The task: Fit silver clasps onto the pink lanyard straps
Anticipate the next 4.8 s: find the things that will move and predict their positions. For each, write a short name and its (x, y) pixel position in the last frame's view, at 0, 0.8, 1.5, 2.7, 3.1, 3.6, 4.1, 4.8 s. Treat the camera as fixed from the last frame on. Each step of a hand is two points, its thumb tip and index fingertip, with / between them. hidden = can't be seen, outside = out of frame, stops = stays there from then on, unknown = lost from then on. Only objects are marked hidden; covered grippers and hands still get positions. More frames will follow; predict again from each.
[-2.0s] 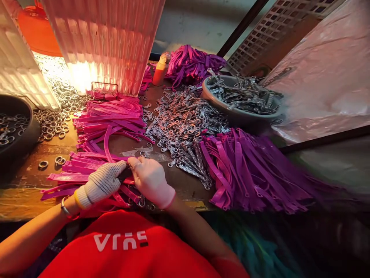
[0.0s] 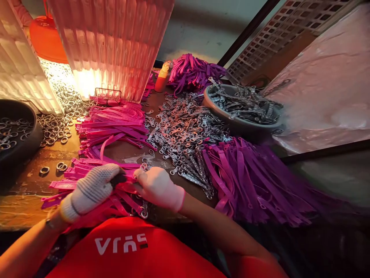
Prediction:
pink lanyard strap: hidden hidden hidden (116, 130) (110, 159) (114, 159) (113, 159) hidden
silver clasp: hidden (157, 136) (125, 185) (141, 160) (125, 173) (127, 179) hidden hidden
left hand: (114, 179)/(122, 178) (121, 171)/(126, 167) (126, 182)/(124, 187) (133, 144)/(133, 148) (124, 180)/(123, 186) (125, 185)/(125, 190) (120, 193)/(124, 195) (102, 154)/(112, 161)
right hand: (131, 186)/(138, 178) (158, 138)/(155, 137) (129, 184)/(124, 178) (142, 162)/(137, 156) (130, 173)/(126, 168) (131, 184)/(128, 171) (128, 190)/(132, 186) (161, 137)/(162, 137)

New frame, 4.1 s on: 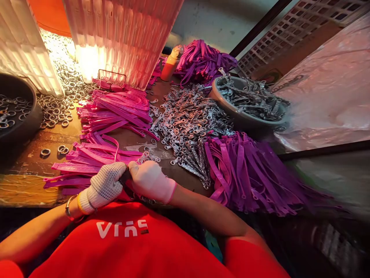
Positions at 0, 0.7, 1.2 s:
left hand: (122, 177)/(126, 179) (106, 137)/(116, 146) (125, 160)/(126, 153)
right hand: (130, 175)/(133, 171) (164, 126)/(165, 126) (171, 121)/(164, 121)

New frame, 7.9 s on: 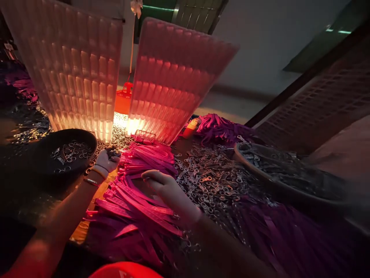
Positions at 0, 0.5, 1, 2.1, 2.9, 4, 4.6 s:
pink lanyard strap: hidden hidden hidden hidden hidden (168, 174) (166, 186)
handful of silver rings: (114, 155) (110, 171) (107, 171) hidden (155, 195) (152, 204) (150, 207)
left hand: (115, 143)/(117, 143) (112, 163)/(111, 162) (104, 164)/(106, 160) unknown
right hand: (146, 177)/(141, 175) (117, 162)/(114, 159) (104, 163)/(104, 159) (138, 196)/(139, 195) (175, 181)/(171, 185) (167, 198)/(162, 194) (159, 210)/(158, 196)

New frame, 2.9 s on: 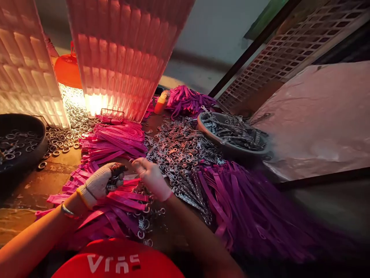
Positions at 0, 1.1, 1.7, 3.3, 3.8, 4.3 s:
pink lanyard strap: hidden (127, 157) (127, 169) hidden hidden hidden
handful of silver rings: (115, 181) (110, 192) (110, 195) hidden (101, 214) (102, 201)
left hand: (126, 168)/(125, 172) (121, 178)/(118, 185) (118, 193)/(115, 200) unknown
right hand: (135, 163)/(133, 167) (128, 181)/(124, 177) (122, 194)/(121, 180) (116, 190)/(108, 186) (116, 188)/(116, 181) (114, 195)/(114, 194)

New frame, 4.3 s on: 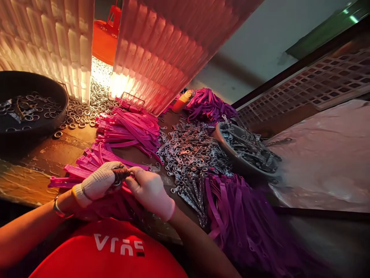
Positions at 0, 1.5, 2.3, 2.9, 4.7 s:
handful of silver rings: (118, 180) (114, 165) (119, 172) (121, 176) hidden
left hand: (131, 172)/(125, 179) (126, 153)/(122, 162) unknown
right hand: (129, 177)/(128, 176) (137, 163)/(130, 157) (138, 162)/(134, 155) (136, 172)/(134, 172) (171, 164)/(168, 165)

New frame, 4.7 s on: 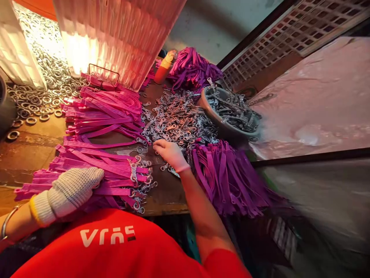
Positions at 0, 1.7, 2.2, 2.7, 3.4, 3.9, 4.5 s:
handful of silver rings: hidden hidden hidden hidden (53, 198) (65, 210) (88, 182)
silver clasp: hidden hidden hidden hidden (85, 198) (86, 188) (101, 174)
right hand: (156, 146)/(153, 147) (160, 141)/(159, 136) (131, 154)/(129, 155) (126, 164)/(123, 166) (88, 199)/(81, 191) (89, 188)/(82, 181) (101, 176)/(108, 181)

